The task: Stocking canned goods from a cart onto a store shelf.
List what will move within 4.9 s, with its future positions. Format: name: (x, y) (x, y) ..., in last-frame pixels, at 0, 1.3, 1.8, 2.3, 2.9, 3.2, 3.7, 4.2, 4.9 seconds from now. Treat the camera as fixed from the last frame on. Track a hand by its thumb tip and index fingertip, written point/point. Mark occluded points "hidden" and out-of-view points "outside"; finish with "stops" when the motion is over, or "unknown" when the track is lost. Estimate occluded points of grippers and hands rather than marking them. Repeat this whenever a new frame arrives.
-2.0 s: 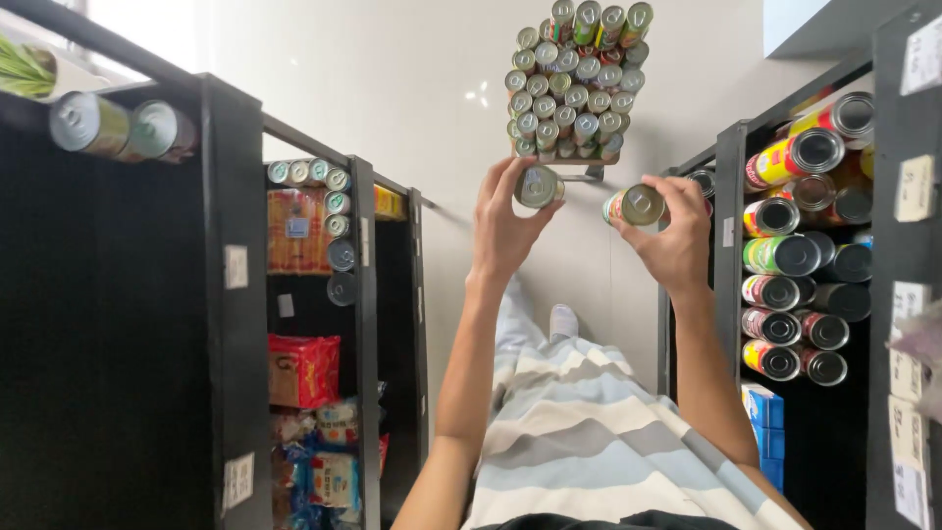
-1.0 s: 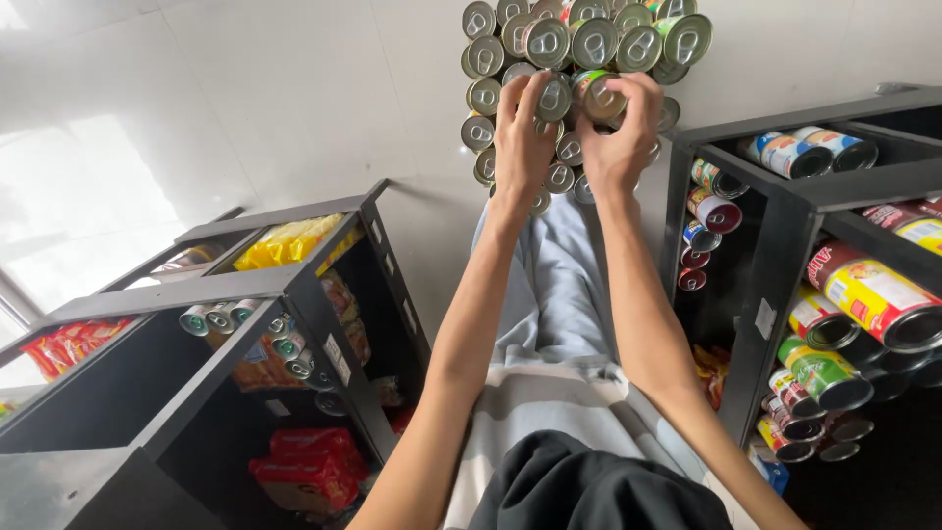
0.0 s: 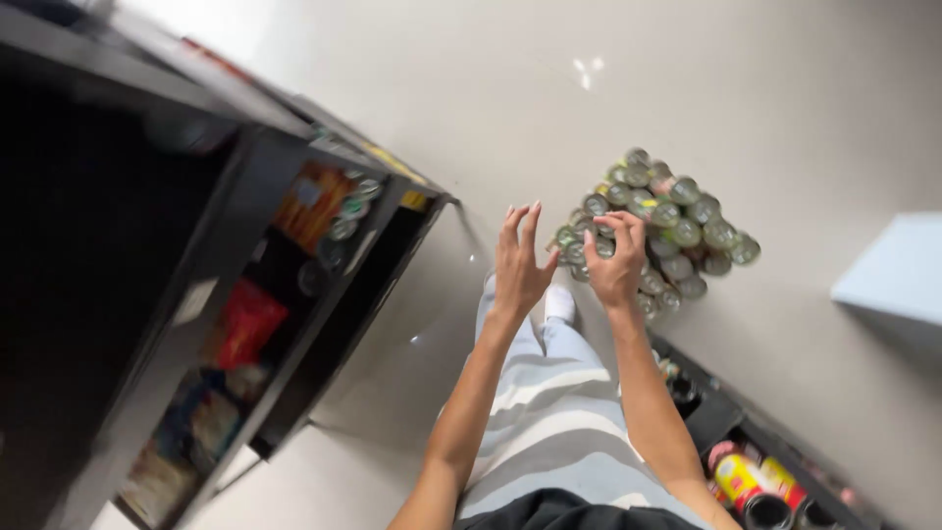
red can with red lid: hidden outside hidden hidden hidden outside outside outside (641, 314)
red can with red lid: hidden outside hidden hidden outside outside outside outside (705, 381)
left hand: (557, 255)/(534, 205) outside outside outside outside outside outside (357, 529)/(332, 500) (631, 325)/(643, 292)
right hand: (588, 237)/(598, 222) outside outside outside outside outside outside (451, 509)/(486, 508) (689, 380)/(734, 380)

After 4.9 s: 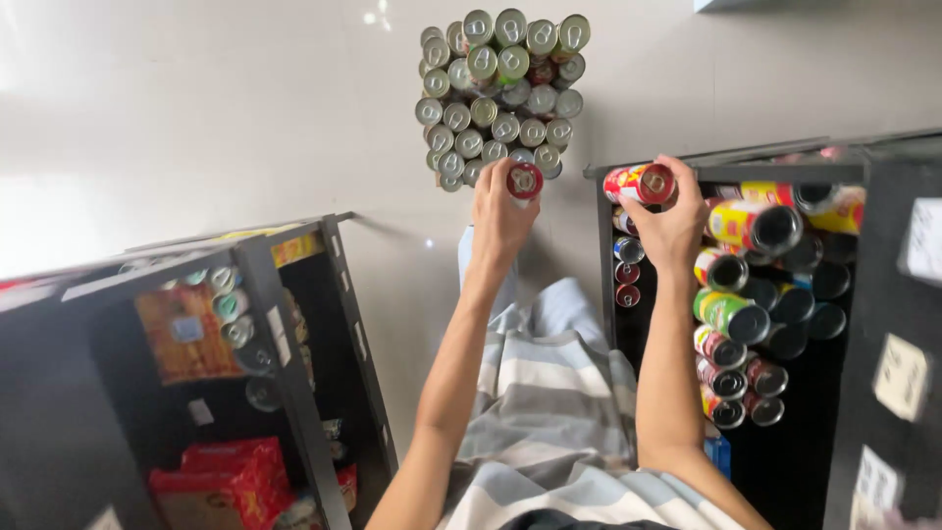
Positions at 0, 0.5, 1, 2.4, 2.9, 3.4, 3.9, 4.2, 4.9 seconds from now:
red can with red lid: (523, 181) (552, 65) (546, 66) stops
red can with red lid: (640, 184) (586, 54) (579, 60) (572, 67) stops
left hand: (535, 196)/(515, 159) (553, 102)/(548, 57) (545, 95)/(536, 58) outside outside outside outside outside outside
right hand: (625, 196)/(661, 160) (575, 79)/(604, 34) (570, 86)/(593, 37) (367, 491)/(292, 488) outside outside outside outside outside

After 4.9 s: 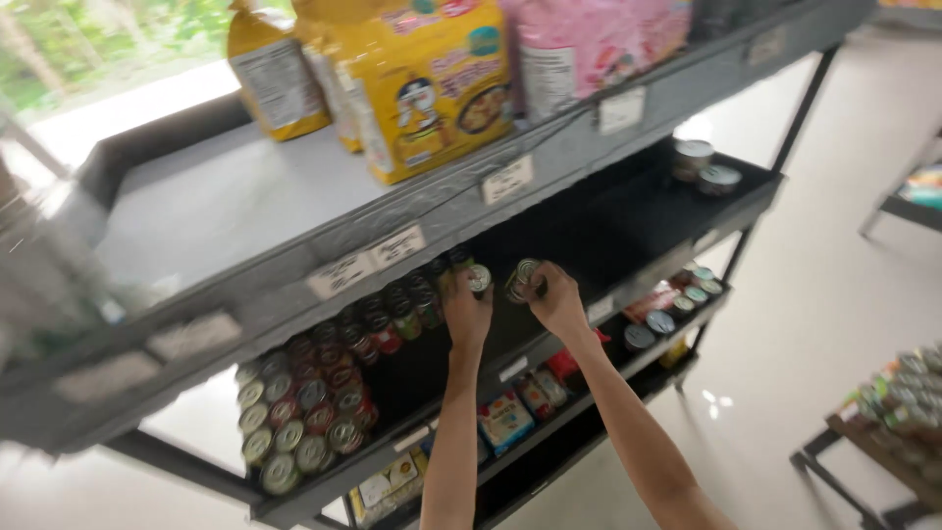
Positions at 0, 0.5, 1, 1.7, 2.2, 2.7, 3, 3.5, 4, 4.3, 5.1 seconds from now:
green-yellow can with pull tab: (474, 280) (730, 306) outside outside outside outside outside stops
dark yellow-green can with gold lid: (524, 280) (821, 342) outside outside outside outside stops
left hand: (491, 288)/(474, 275) (751, 327)/(734, 283) outside outside outside outside outside outside outside outside/(928, 333) (622, 382)/(600, 363)
right hand: (528, 287)/(536, 283) (786, 352)/(830, 326) outside outside outside outside outside outside outside outside (669, 350)/(661, 321)

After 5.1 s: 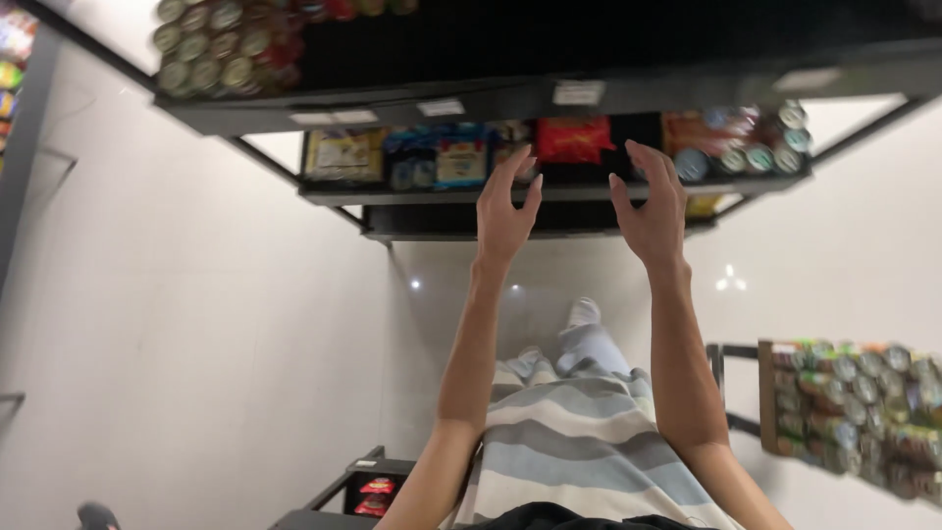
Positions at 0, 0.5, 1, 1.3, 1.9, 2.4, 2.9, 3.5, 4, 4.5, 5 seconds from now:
yellow can with pull tab: hidden outside (475, 13) (510, 47) (588, 122) (924, 369) (923, 448) (911, 423) (912, 425) (892, 438) (897, 442)
green can with pull tab: hidden outside outside outside (651, 146) outside (905, 485) (908, 459) (903, 470) stops
left hand: (540, 180)/(529, 147) (447, 23)/outside outside outside (614, 138)/(594, 83) (887, 391)/outside (903, 457)/(936, 441) (884, 427)/(920, 430) (887, 429)/(926, 425) (872, 445)/(902, 421) (863, 416)/(902, 379)
right hand: (615, 178)/(633, 142) (481, 7)/outside outside outside (626, 161)/(671, 110) (919, 414)/outside (900, 469)/(930, 492) (888, 447)/outside (885, 456)/outside (869, 461)/(928, 501) (888, 454)/outside

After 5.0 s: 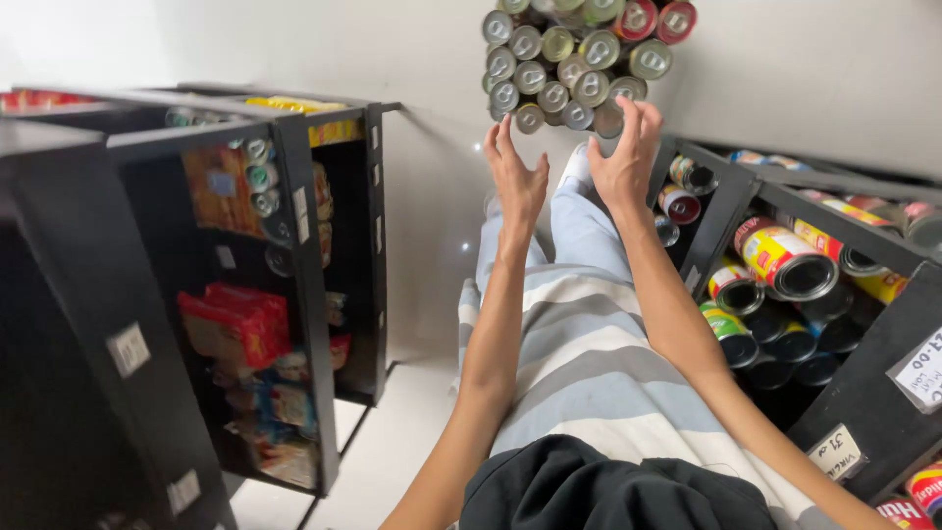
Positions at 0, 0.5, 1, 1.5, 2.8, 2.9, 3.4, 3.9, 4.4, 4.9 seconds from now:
left hand: (544, 157)/(504, 116) (407, 270)/(353, 263) (345, 376)/(298, 387) (339, 370)/(293, 381) (520, 126)/(496, 100) (526, 140)/(502, 122) (533, 126)/(538, 128) (557, 135)/(551, 131) (547, 120)/(535, 111) (540, 121)/(506, 95)
right hand: (589, 144)/(619, 98) (428, 253)/(414, 226) (350, 366)/(322, 358) (344, 347)/(313, 337) (533, 135)/(542, 104) (537, 143)/(550, 113) (544, 147)/(558, 115) (529, 118)/(541, 82) (535, 117)/(550, 86) (548, 131)/(558, 105)

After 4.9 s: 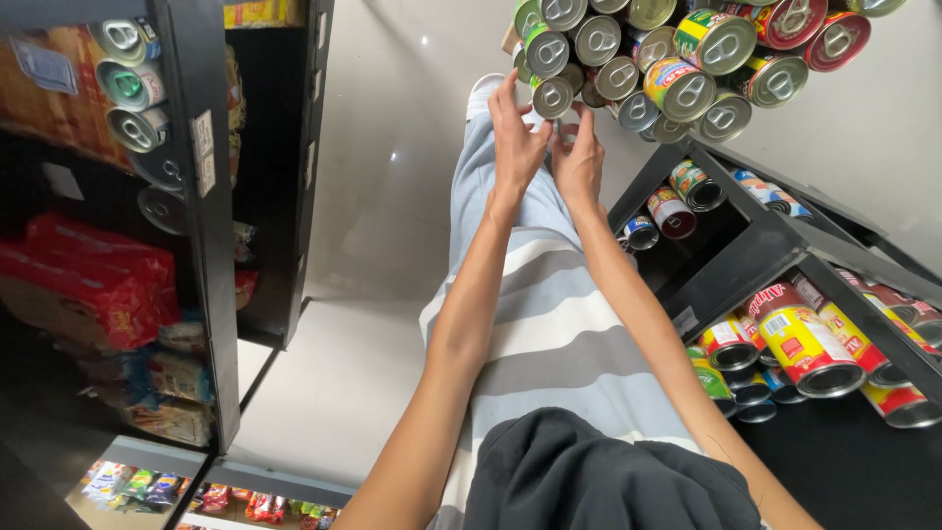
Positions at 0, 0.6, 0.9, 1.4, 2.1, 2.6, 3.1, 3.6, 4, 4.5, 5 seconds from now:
left hand: (547, 117)/(512, 68) (559, 116)/(525, 79) (546, 121)/(507, 85) (445, 221)/(404, 183) outside outside outside outside outside outside outside
right hand: (554, 133)/(574, 103) (556, 111)/(557, 94) (559, 130)/(575, 115) (503, 204)/(506, 180) outside outside outside outside outside outside outside

